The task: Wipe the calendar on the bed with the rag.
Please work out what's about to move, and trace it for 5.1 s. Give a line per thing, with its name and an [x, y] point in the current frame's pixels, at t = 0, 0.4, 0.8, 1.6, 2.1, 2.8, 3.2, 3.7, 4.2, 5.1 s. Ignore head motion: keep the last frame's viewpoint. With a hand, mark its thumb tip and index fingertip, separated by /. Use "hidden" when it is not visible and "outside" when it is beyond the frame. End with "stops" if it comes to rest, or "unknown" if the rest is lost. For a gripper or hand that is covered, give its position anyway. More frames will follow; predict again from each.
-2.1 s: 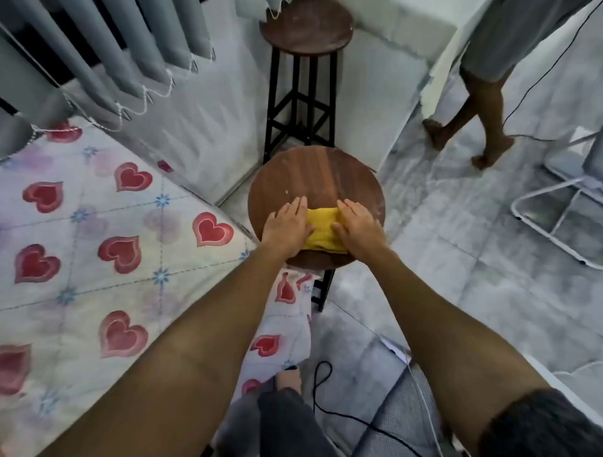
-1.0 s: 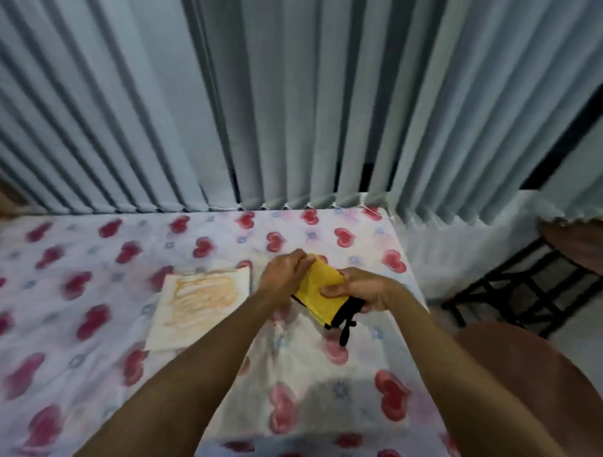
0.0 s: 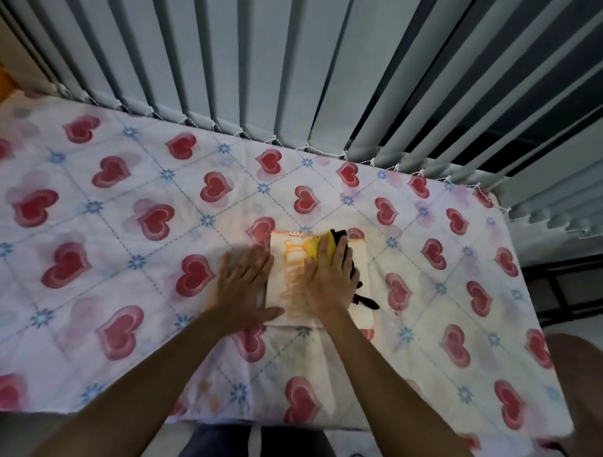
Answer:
yellow rag with black trim: [327, 253] [338, 255] [339, 257] [294, 251] [296, 278] [325, 267] [343, 314] [316, 310] [372, 319] [383, 310]
left hand: [281, 312]/[267, 267] [279, 314]/[266, 266] [282, 319]/[268, 255] [283, 322]/[267, 253] [283, 321]/[266, 253] [279, 325]/[267, 253] [281, 328]/[266, 254] [281, 327]/[267, 252] [345, 315]/[335, 262] [341, 314]/[328, 264]
right hand: [310, 257]/[328, 234] [326, 260]/[343, 237] [331, 268]/[345, 247] [286, 266]/[284, 245] [290, 300]/[282, 273] [321, 280]/[312, 260] [345, 342]/[331, 316] [321, 341]/[304, 317] [371, 343]/[359, 318] [387, 338]/[373, 313]

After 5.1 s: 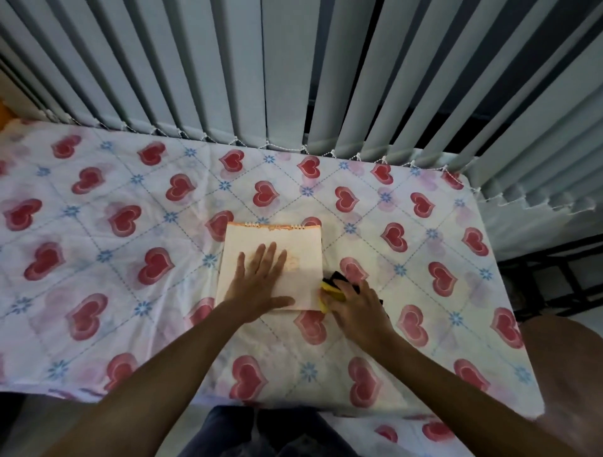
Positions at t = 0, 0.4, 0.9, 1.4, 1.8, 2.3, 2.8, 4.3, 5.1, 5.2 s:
yellow rag with black trim: [334, 290] [255, 236] [230, 264] [280, 243] [265, 251] [302, 269] [295, 297] [276, 237] [272, 268] [301, 274]
left hand: [293, 296]/[281, 249] [223, 291]/[197, 262] [227, 293]/[198, 263] [233, 290]/[222, 254] [237, 298]/[227, 255] [224, 293]/[232, 245] [219, 278]/[235, 241] [222, 283]/[220, 250] [224, 273]/[218, 250] [223, 275]/[221, 246]
right hand: [338, 316]/[323, 293] [262, 251]/[248, 232] [237, 282]/[222, 268] [282, 261]/[271, 244] [270, 266]/[257, 248] [301, 287]/[297, 261] [288, 315]/[288, 294] [273, 243]/[288, 224] [271, 280]/[282, 254] [298, 281]/[315, 260]

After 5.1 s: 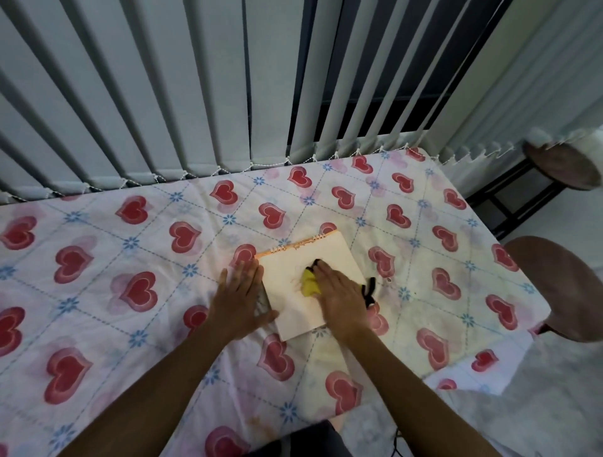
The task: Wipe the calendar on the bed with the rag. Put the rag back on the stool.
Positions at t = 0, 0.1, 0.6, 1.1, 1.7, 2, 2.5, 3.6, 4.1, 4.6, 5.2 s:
yellow rag with black trim: [313, 281] [342, 276] [328, 246] [318, 274] [275, 264] [293, 311] [314, 316] [421, 282] [496, 270] [543, 297] [536, 298]
left hand: [280, 302]/[250, 283] [280, 305]/[252, 279] [280, 314]/[257, 268] [280, 316]/[258, 263] [280, 326]/[257, 263] [279, 327]/[257, 263] [285, 307]/[259, 260] [451, 268]/[451, 275] [539, 257]/[515, 261] [573, 291]/[570, 287] [559, 282]/[552, 259]
right hand: [318, 292]/[317, 265] [343, 283]/[349, 260] [330, 253]/[329, 228] [323, 285]/[310, 263] [267, 275]/[258, 261] [293, 331]/[274, 318] [311, 343]/[300, 327] [488, 286]/[458, 277] [576, 273]/[572, 265] outside/[599, 291] [592, 304]/[599, 292]

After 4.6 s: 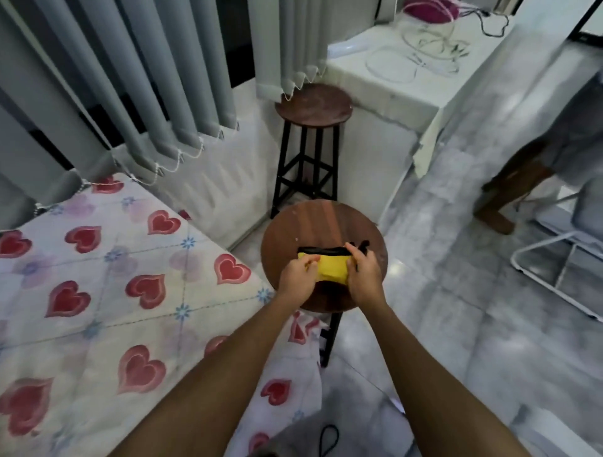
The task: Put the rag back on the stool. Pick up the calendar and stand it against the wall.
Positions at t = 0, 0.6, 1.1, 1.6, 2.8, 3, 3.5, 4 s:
left hand: [315, 265]/[318, 257] [293, 267]/[283, 239] outside outside outside outside outside outside
right hand: [351, 257]/[348, 243] [338, 268]/[346, 245] outside outside outside outside outside outside

